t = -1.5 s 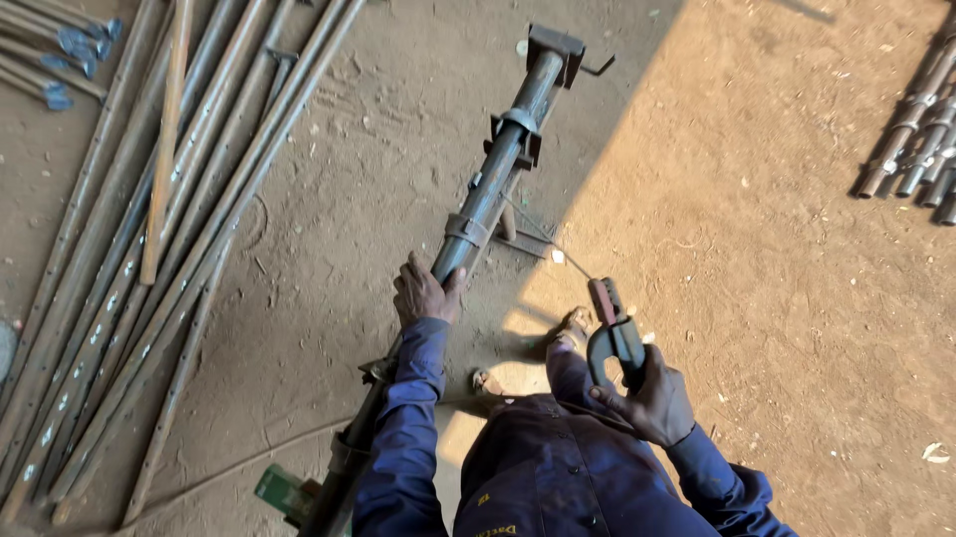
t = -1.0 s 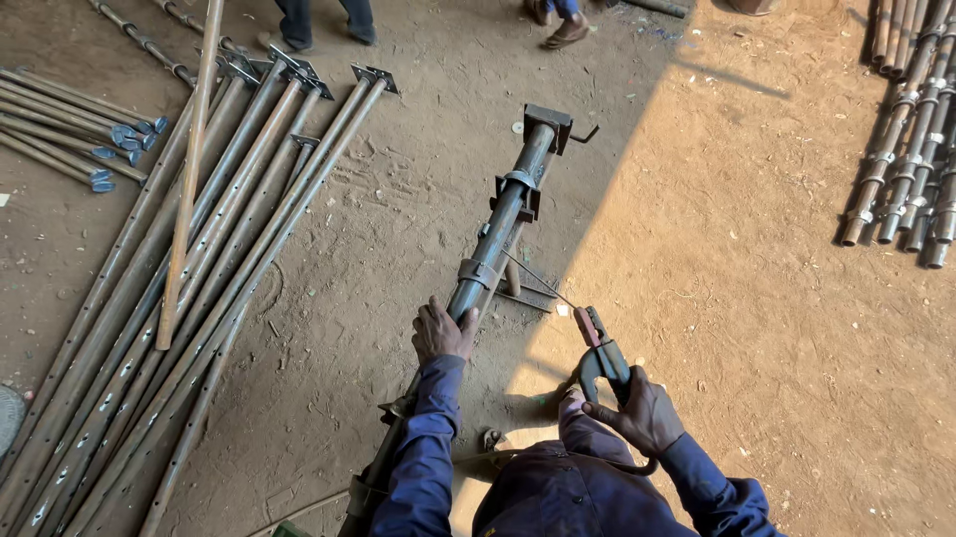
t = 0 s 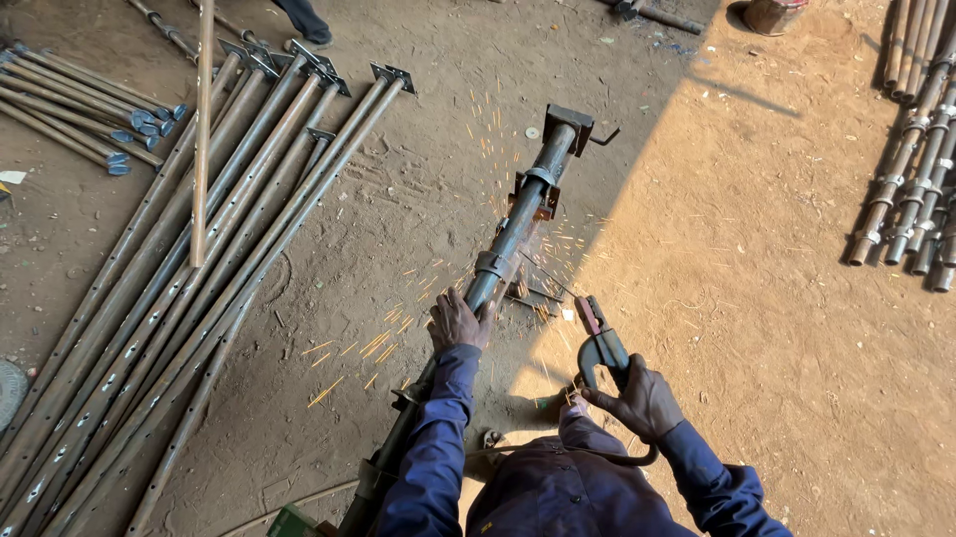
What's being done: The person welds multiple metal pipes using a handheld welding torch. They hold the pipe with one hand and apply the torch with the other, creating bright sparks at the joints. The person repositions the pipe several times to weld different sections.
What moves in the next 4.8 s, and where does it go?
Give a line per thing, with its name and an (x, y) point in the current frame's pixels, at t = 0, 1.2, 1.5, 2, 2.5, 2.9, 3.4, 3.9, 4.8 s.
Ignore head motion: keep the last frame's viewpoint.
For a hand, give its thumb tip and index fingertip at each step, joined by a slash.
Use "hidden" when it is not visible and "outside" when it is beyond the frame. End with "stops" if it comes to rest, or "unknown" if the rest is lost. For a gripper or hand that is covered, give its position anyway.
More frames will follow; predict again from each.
welding electrode holder with rod: (605, 345) (601, 373) (594, 367) (588, 371) (584, 371) (584, 368) (585, 368) (593, 370) (585, 372)
left hand: (491, 302)/(449, 288) (494, 296)/(451, 283) (501, 293)/(460, 282) (501, 295)/(462, 285) (503, 297)/(463, 285) (502, 296)/(463, 285) (505, 300)/(467, 289) (509, 301)/(471, 291) (514, 299)/(476, 290)
right hand: (583, 393)/(623, 372) (602, 409)/(609, 392) (594, 402)/(607, 380) (588, 404)/(601, 392) (583, 404)/(596, 393) (584, 400)/(596, 390) (589, 403)/(603, 365) (596, 406)/(607, 384) (588, 407)/(601, 386)

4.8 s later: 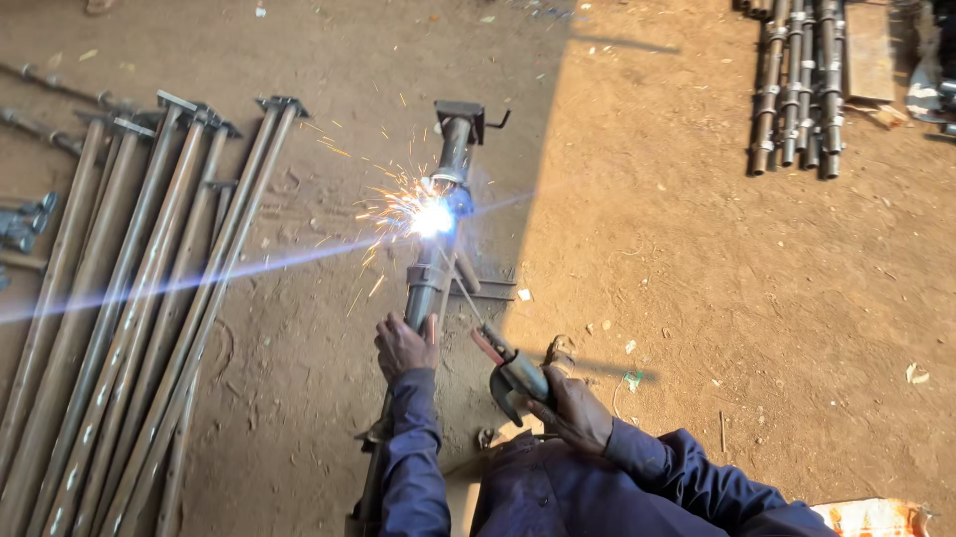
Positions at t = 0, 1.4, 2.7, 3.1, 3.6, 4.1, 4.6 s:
welding electrode holder with rod: (518, 371) (512, 362) (513, 363) (520, 354) (519, 344) stops
left hand: (435, 317)/(395, 318) (435, 307)/(390, 304) (437, 309)/(393, 305) (436, 301)/(389, 299) (430, 307)/(387, 306) (428, 302)/(383, 300) (427, 302)/(379, 299)
right hand: (529, 405)/(537, 379) (525, 399)/(537, 382) (525, 401)/(537, 384) (526, 387)/(542, 379) (526, 379)/(538, 367) stops

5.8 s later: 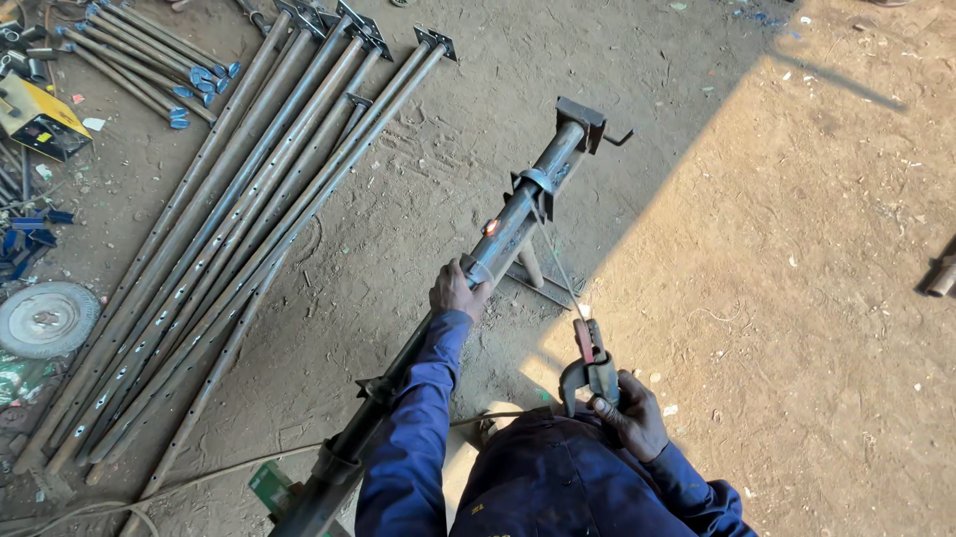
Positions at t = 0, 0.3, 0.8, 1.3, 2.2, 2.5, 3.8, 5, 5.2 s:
welding electrode holder with rod: (599, 371) (636, 356) (618, 339) (577, 385) (502, 425) (470, 433) (413, 523) (454, 498) (475, 494)
small metal pin: hidden hidden hidden hidden hidden hidden hidden (264, 532) (316, 447)
metal pipe collar: (475, 270) (491, 245) (473, 250) stops
metal pipe collar: (338, 461) (338, 461) (338, 461) (324, 464) (297, 491) stops
left hand: (487, 278)/(457, 259) (504, 252)/(470, 228) (396, 396)/(356, 379) (357, 461)/(306, 440) (344, 496)/(300, 489) outside outside (298, 515)/(290, 506) (342, 434)/(336, 429)
right hand: (595, 403)/(599, 390) (640, 378)/(629, 363) (634, 385)/(614, 346) (578, 438)/(573, 375) (507, 478)/(502, 425) (480, 476)/(470, 433) outside/(418, 502) outside/(455, 501) outside/(475, 500)

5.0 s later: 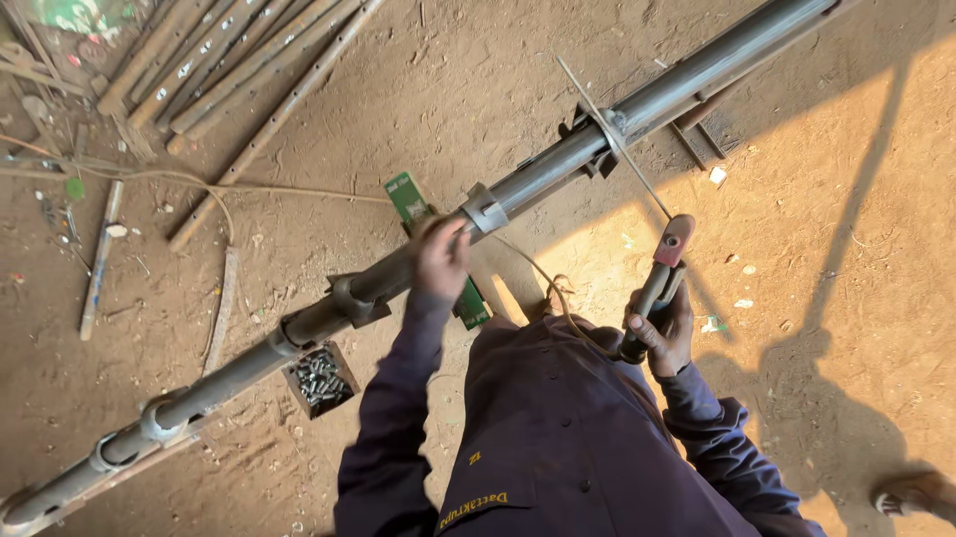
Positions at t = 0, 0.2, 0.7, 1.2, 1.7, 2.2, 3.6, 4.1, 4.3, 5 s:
welding electrode holder with rod: (662, 280) (685, 286) (709, 293) (661, 315) (577, 375) (559, 328) (576, 312) (576, 314) (579, 337) (502, 359)
small metal pin: (466, 228) (520, 167) (529, 161) (522, 156) stops
left hand: (463, 236)/(459, 223) (515, 176)/(512, 167) (515, 169)/(513, 159) (498, 166)/(486, 153) (436, 248)/(420, 211) (409, 232)/(384, 208) (414, 222)/(399, 211) (414, 220)/(400, 203) (413, 223)/(400, 215) (408, 233)/(394, 226)
right hand: (628, 317)/(650, 285) (648, 323)/(670, 293) (673, 326)/(693, 290) (610, 348)/(648, 317) (519, 386)/(597, 372) (510, 352)/(579, 326) (526, 337)/(565, 328) (533, 334)/(572, 328) (556, 351)/(568, 343) (479, 382)/(515, 358)

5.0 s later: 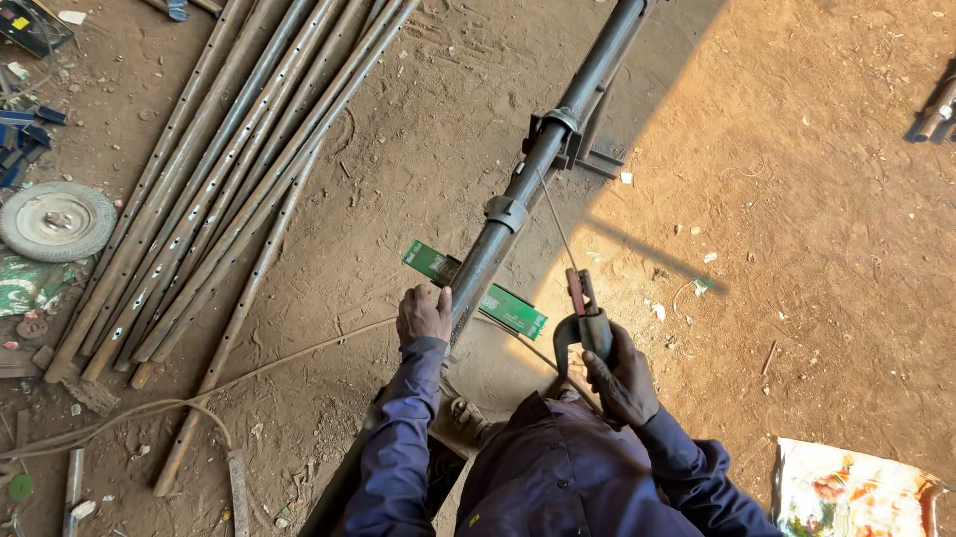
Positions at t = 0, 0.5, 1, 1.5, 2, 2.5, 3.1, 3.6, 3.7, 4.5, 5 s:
welding electrode holder with rod: (592, 325) (574, 313) (570, 315) (567, 314) (571, 312) (569, 310) (566, 311) stops
right hand: (586, 352)/(599, 322) (570, 343)/(585, 309) (565, 341)/(579, 311) (561, 341)/(576, 310) (565, 339)/(581, 306) (563, 338)/(581, 305) (560, 338)/(575, 308) stops

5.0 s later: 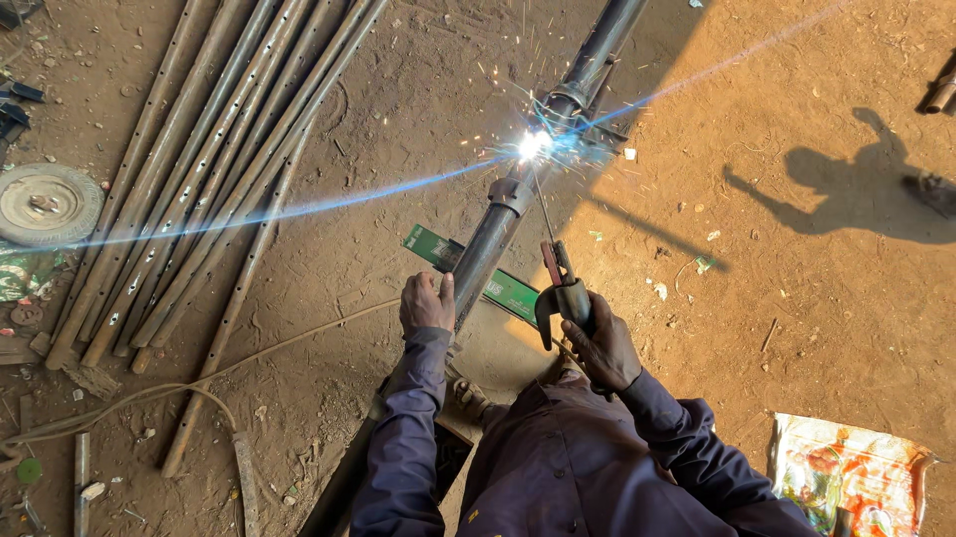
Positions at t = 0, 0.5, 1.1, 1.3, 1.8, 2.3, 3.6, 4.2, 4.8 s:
welding electrode holder with rod: (569, 295) (569, 295) (567, 293) (566, 293) (566, 296) (566, 296) (595, 312) (636, 330) (687, 321)
metal pipe collar: (509, 195) (509, 195) (509, 195) (509, 195) (509, 195) (509, 195) (509, 195) (509, 195) (531, 171)
left hand: (449, 274)/(431, 282) (449, 275)/(431, 281) (448, 273)/(430, 280) (447, 274)/(430, 282) (448, 275)/(429, 282) (449, 275)/(430, 283) (447, 282)/(430, 289) (450, 289)/(431, 290) (540, 193)/(503, 161)
right hand: (565, 323)/(578, 293) (564, 324)/(576, 295) (563, 321)/(573, 292) (562, 321)/(573, 291) (561, 324)/(571, 294) (561, 324)/(572, 296) (583, 338)/(597, 313) (624, 359)/(637, 335) (686, 347)/(687, 325)

